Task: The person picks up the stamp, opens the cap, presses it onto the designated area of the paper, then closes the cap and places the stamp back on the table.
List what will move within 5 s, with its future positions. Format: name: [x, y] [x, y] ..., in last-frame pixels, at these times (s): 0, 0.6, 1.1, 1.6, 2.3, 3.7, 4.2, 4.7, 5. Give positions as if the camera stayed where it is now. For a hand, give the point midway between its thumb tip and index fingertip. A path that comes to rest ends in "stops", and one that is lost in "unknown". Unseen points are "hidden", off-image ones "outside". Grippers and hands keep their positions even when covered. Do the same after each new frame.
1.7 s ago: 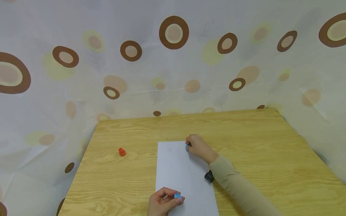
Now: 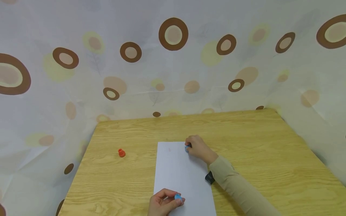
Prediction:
small blue stamp: [187, 148] [188, 148] [189, 145] [188, 141] [178, 173] [175, 191] [176, 191] [171, 186] [169, 191]
blue stamp cap: [178, 197] [178, 197] [177, 197] [177, 196] [175, 194] [172, 194] [172, 195] [169, 191] [167, 196]
left hand: [184, 193] [184, 193] [184, 193] [184, 192] [180, 187] [176, 189] [176, 189] [174, 185] [171, 187]
right hand: [190, 146] [190, 146] [191, 143] [190, 139] [181, 170] [177, 188] [178, 187] [173, 180] [172, 183]

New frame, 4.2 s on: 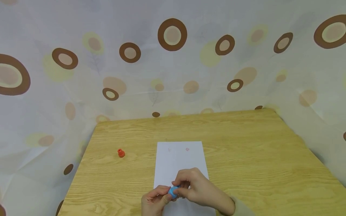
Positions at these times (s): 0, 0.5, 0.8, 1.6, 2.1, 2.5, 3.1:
small blue stamp: [175, 191] [170, 185] [168, 191] [167, 194] [171, 191] [157, 181] [141, 156]
blue stamp cap: [172, 194] [168, 191] [166, 196] [165, 200] [168, 196] hidden hidden
left hand: [175, 189] [174, 185] [170, 187] [170, 191] [176, 188] [165, 177] [150, 153]
right hand: [177, 187] [172, 180] [171, 182] [172, 187] [172, 187] [172, 186] [177, 203]

